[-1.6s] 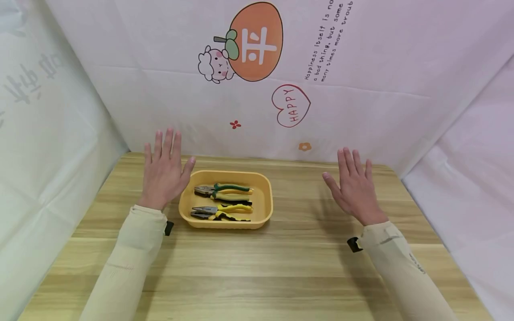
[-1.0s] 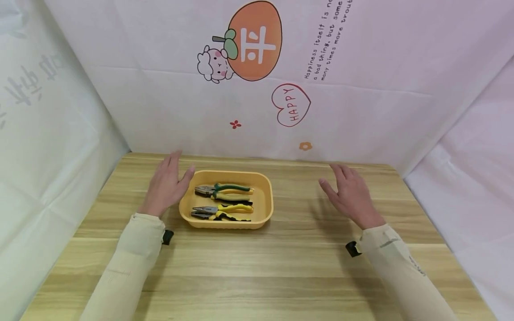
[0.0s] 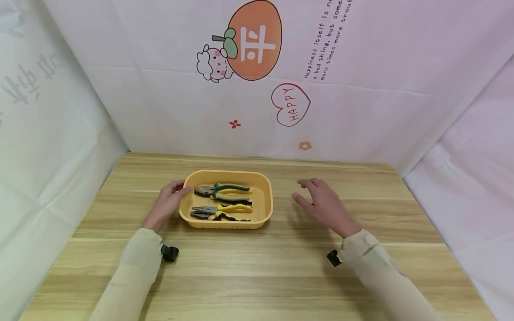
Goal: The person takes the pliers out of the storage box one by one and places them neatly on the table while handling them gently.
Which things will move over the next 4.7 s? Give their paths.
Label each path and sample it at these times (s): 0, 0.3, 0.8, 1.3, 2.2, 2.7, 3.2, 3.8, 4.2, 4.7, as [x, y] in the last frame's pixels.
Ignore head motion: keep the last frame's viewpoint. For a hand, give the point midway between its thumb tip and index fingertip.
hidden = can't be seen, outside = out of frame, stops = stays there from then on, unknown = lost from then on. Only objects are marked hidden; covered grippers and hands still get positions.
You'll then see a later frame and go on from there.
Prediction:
yellow and black needle-nose pliers: [220, 211] [220, 211] [220, 211] [220, 211] [220, 211] [220, 211] [220, 211] [220, 211] [221, 200] [226, 192]
right hand: [300, 189] [289, 189] [270, 189] [251, 196] [231, 210] [232, 213] [232, 214] [231, 213] [232, 204] [237, 197]

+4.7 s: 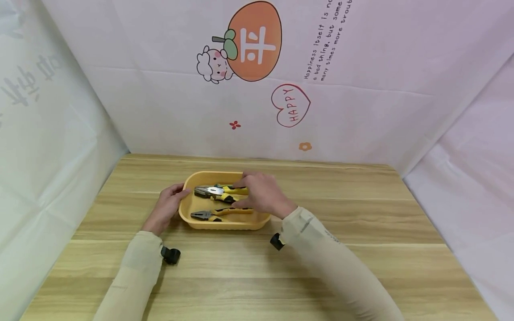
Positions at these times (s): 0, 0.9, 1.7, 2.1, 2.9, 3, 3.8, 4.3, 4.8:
yellow and black needle-nose pliers: [226, 193] [265, 186] [288, 183] [294, 183] [297, 184] [296, 184] [291, 195] stops
right hand: [237, 198] [275, 191] [296, 189] [300, 193] [304, 195] [303, 196] [296, 204] stops

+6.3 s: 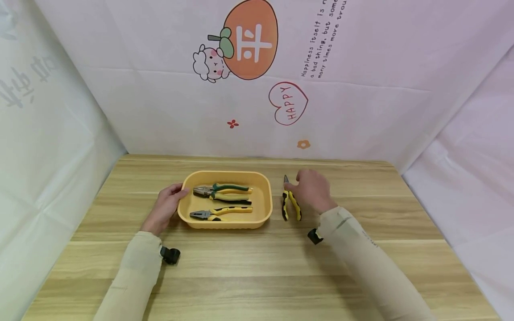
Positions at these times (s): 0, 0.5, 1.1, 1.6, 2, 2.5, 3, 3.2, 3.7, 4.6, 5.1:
right hand: [296, 187] [288, 177] [264, 177] [245, 180] [235, 182] [228, 186] [227, 190] stops

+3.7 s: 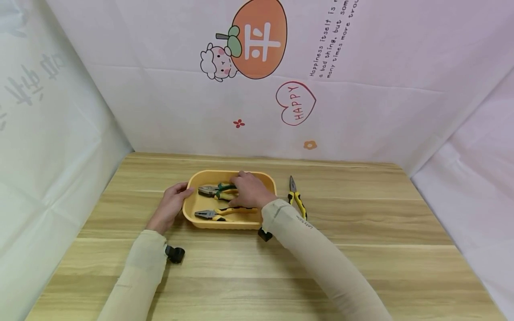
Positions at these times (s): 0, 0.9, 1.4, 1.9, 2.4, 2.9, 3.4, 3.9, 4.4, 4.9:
green and yellow handled pliers: [224, 191] [224, 190] [224, 191] [224, 189] [224, 180] [227, 177] [244, 175] [265, 175] [285, 175] [301, 175]
right hand: [233, 193] [232, 194] [232, 194] [232, 192] [233, 183] [236, 181] [253, 179] [274, 179] [295, 179] [312, 180]

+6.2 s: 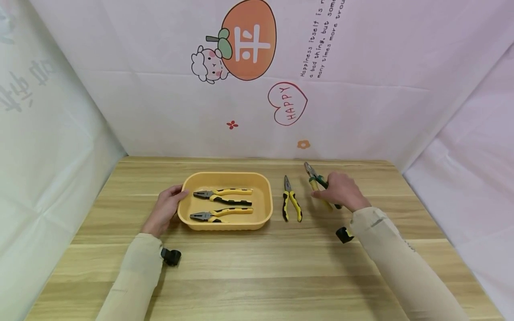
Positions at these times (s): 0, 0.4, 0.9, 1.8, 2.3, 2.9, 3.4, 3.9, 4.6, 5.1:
green and yellow handled pliers: [317, 182] [319, 188] [314, 192] stops
right hand: [325, 196] [325, 199] [319, 202] [315, 204] [315, 205] [318, 202] [320, 189] [298, 179] [250, 192] [232, 205]

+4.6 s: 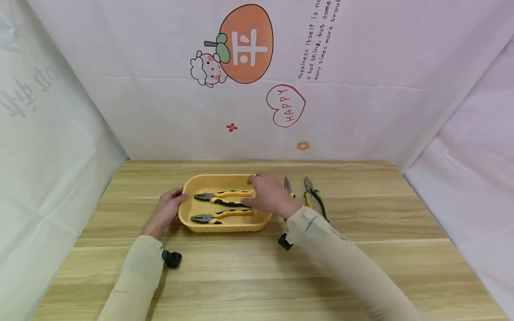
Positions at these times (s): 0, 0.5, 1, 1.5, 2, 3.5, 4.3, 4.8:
yellow and black combination pliers: [217, 218] [217, 218] [217, 218] [217, 218] [217, 218] [218, 215] [217, 210] [223, 201]
right hand: [250, 193] [232, 206] [228, 214] [231, 219] [231, 219] [233, 216] [231, 212] [237, 206]

